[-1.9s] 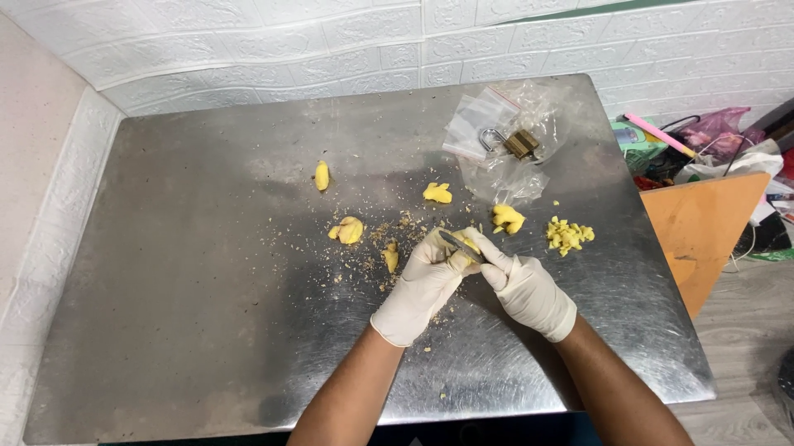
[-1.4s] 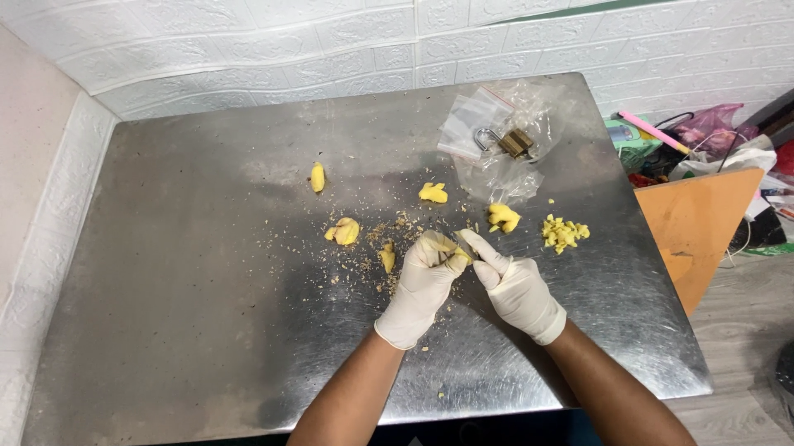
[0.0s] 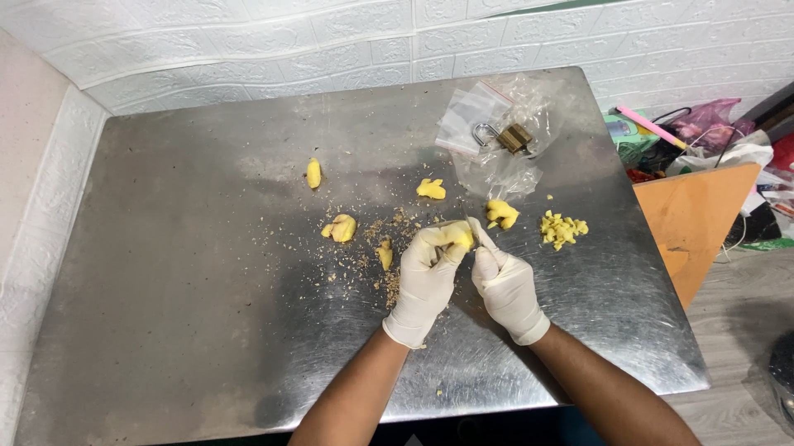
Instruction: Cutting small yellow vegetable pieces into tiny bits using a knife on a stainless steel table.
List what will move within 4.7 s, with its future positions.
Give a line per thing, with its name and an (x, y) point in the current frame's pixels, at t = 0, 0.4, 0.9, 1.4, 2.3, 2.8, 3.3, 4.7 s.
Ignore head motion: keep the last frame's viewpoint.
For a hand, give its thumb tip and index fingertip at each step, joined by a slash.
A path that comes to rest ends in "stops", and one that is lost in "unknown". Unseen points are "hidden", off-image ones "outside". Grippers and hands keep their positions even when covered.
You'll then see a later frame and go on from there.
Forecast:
small paring knife: (476, 243) (475, 246) (536, 218) (558, 217) (569, 215) (572, 201) (559, 211) (440, 279)
peeled yellow ginger piece: (460, 239) (456, 237) (430, 224) (430, 225) (448, 232) (450, 231) (447, 232) (441, 260)
left hand: (470, 243)/(461, 235) (453, 229)/(451, 227) (419, 217)/(431, 210) (419, 219)/(431, 211) (442, 231)/(440, 201) (441, 230)/(451, 211) (435, 228)/(448, 200) (428, 220)/(449, 254)
right hand: (479, 253)/(474, 231) (479, 256)/(471, 231) (538, 234)/(523, 208) (577, 236)/(569, 214) (566, 233)/(580, 248) (593, 227)/(575, 210) (568, 234)/(563, 202) (450, 291)/(437, 243)

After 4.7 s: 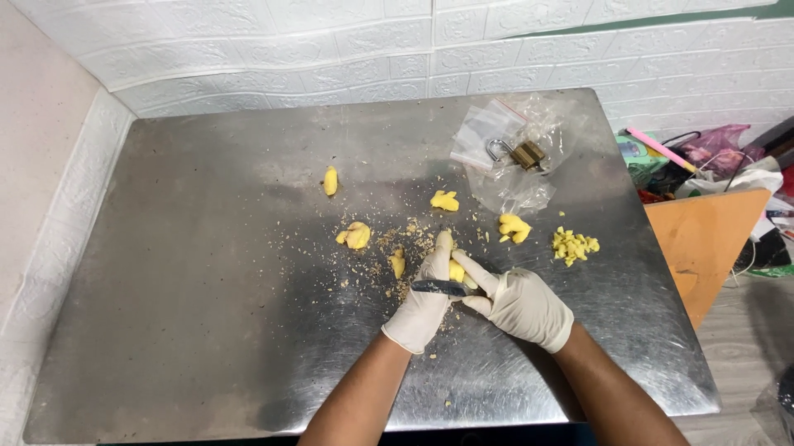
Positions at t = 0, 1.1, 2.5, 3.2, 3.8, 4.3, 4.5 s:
left hand: (444, 230)/(463, 264) (451, 243)/(456, 264) (463, 261)/(462, 281) (443, 248)/(453, 279) (430, 260)/(444, 277) (416, 263)/(435, 285) (421, 264)/(434, 280)
right hand: (462, 301)/(452, 253) (471, 292)/(458, 252) (480, 306)/(461, 272) (478, 302)/(464, 270) (472, 301)/(462, 273) (462, 295)/(449, 267) (463, 293)/(449, 262)

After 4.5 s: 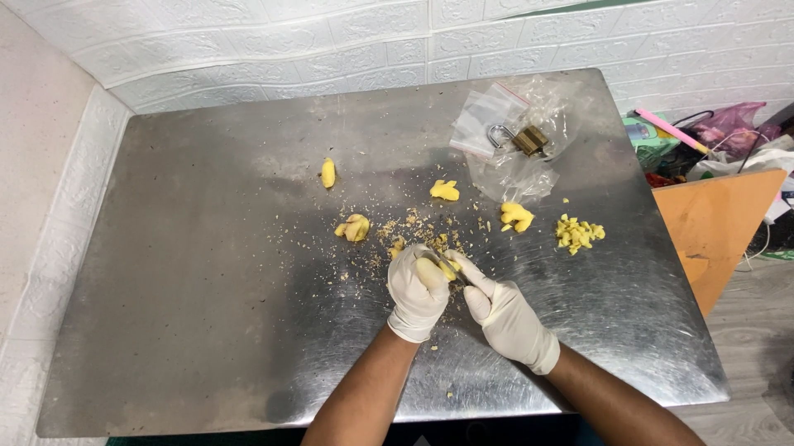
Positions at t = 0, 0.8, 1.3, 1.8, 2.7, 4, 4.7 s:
small paring knife: (454, 273) (471, 263) (477, 266) (469, 260) (479, 245) (582, 221) (572, 220)
peeled yellow ginger piece: (448, 269) (472, 250) (474, 250) (468, 248) (467, 243) (457, 232) (458, 231)
left hand: (420, 255)/(435, 271) (464, 237)/(459, 258) (473, 256)/(464, 246) (476, 252)/(469, 240) (468, 241)/(464, 236) (443, 220)/(464, 216) (445, 221)/(463, 215)
right hand: (464, 284)/(449, 252) (491, 277)/(479, 243) (491, 278)/(478, 242) (486, 277)/(476, 242) (487, 265)/(482, 233) (633, 237)/(585, 221) (582, 239)/(573, 220)

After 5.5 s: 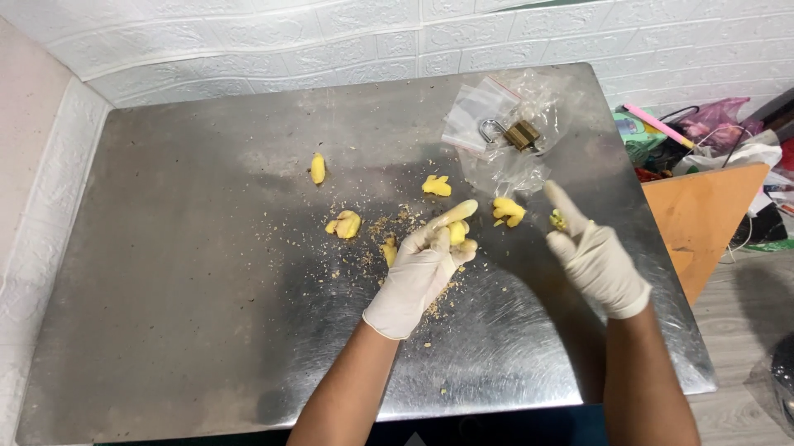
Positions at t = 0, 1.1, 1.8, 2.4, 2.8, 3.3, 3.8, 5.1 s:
small paring knife: hidden (473, 251) (472, 241) (480, 239) (510, 210) (526, 202) (453, 402) (405, 411)
peeled yellow ginger piece: (455, 232) (468, 241) (462, 236) (464, 239) (449, 222) (372, 203) (274, 249) (272, 263)
left hand: (455, 229)/(465, 209) (475, 244)/(467, 232) (471, 241)/(466, 231) (471, 241)/(463, 232) (446, 222)/(441, 214) (366, 199)/(362, 193) (268, 250)/(270, 234) (260, 266)/(264, 249)
right hand: (545, 234)/(544, 184) (480, 265)/(472, 229) (482, 255)/(475, 226) (488, 250)/(478, 222) (517, 230)/(513, 196) (527, 238)/(538, 185) (453, 427)/(440, 364) (417, 422)/(404, 381)

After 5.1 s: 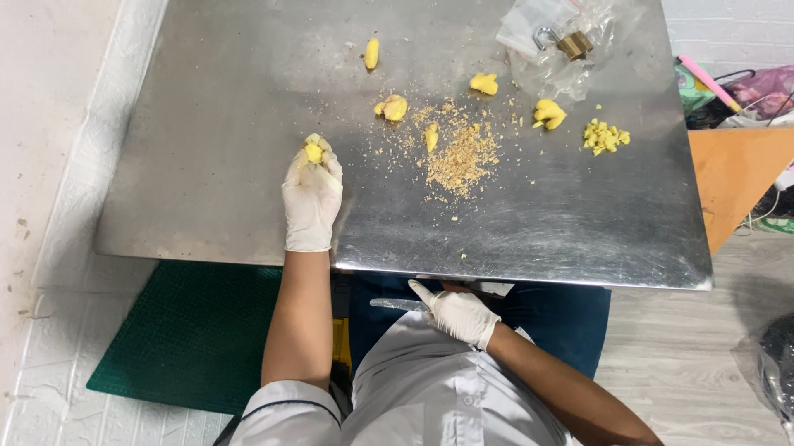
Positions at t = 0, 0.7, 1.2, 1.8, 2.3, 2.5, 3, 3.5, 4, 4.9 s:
small paring knife: (413, 306) (414, 320) (616, 136) (577, 98) (530, 109) (511, 114) (511, 110) (504, 113) (491, 122) (481, 128)
peeled yellow ginger piece: (314, 152) (312, 172) (379, 128) (440, 95) (467, 90) (470, 94) (477, 94) (477, 93) (484, 86) (481, 111)
left hand: (304, 153)/(308, 140) (305, 172)/(307, 160) (371, 126)/(373, 117) (433, 87)/(441, 72) (460, 76)/(475, 65) (464, 84)/(476, 73) (471, 91)/(481, 80) (480, 86)/(485, 68) (475, 79)/(487, 79) (472, 88)/(483, 111)
right hand: (423, 315)/(414, 282) (433, 328)/(414, 290) (595, 167)/(614, 126) (573, 127)/(588, 95) (530, 94)/(535, 55) (512, 124)/(520, 84) (516, 122)/(524, 81) (507, 125)/(514, 84) (499, 138)/(499, 95) (492, 141)/(486, 102)

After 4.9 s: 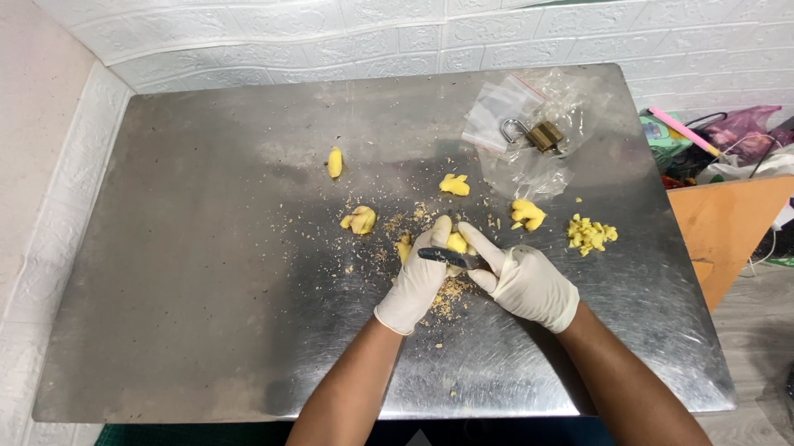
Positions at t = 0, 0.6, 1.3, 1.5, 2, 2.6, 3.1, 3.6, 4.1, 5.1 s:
small paring knife: (459, 259) (457, 268) (452, 270) (466, 264) (458, 260) (458, 258) (455, 253) (454, 245) (487, 240) (598, 215)
peeled yellow ginger piece: (457, 244) (456, 251) (452, 255) (459, 248) (462, 245) (460, 245) (456, 241) (451, 236) (464, 234) (452, 226)
left hand: (445, 217)/(459, 244) (442, 221)/(454, 249) (438, 230)/(454, 251) (443, 224)/(467, 246) (445, 232)/(452, 251) (443, 237)/(455, 246) (445, 239)/(461, 239) (447, 242)/(463, 230) (445, 232)/(466, 226) (434, 225)/(451, 215)
right hand: (473, 274)/(463, 227) (472, 278)/(457, 237) (469, 281)/(453, 244) (478, 277)/(464, 233) (473, 273)/(459, 227) (476, 270)/(459, 233) (474, 267)/(461, 236) (475, 262)/(465, 233) (494, 251)/(481, 216) (604, 232)/(592, 230)

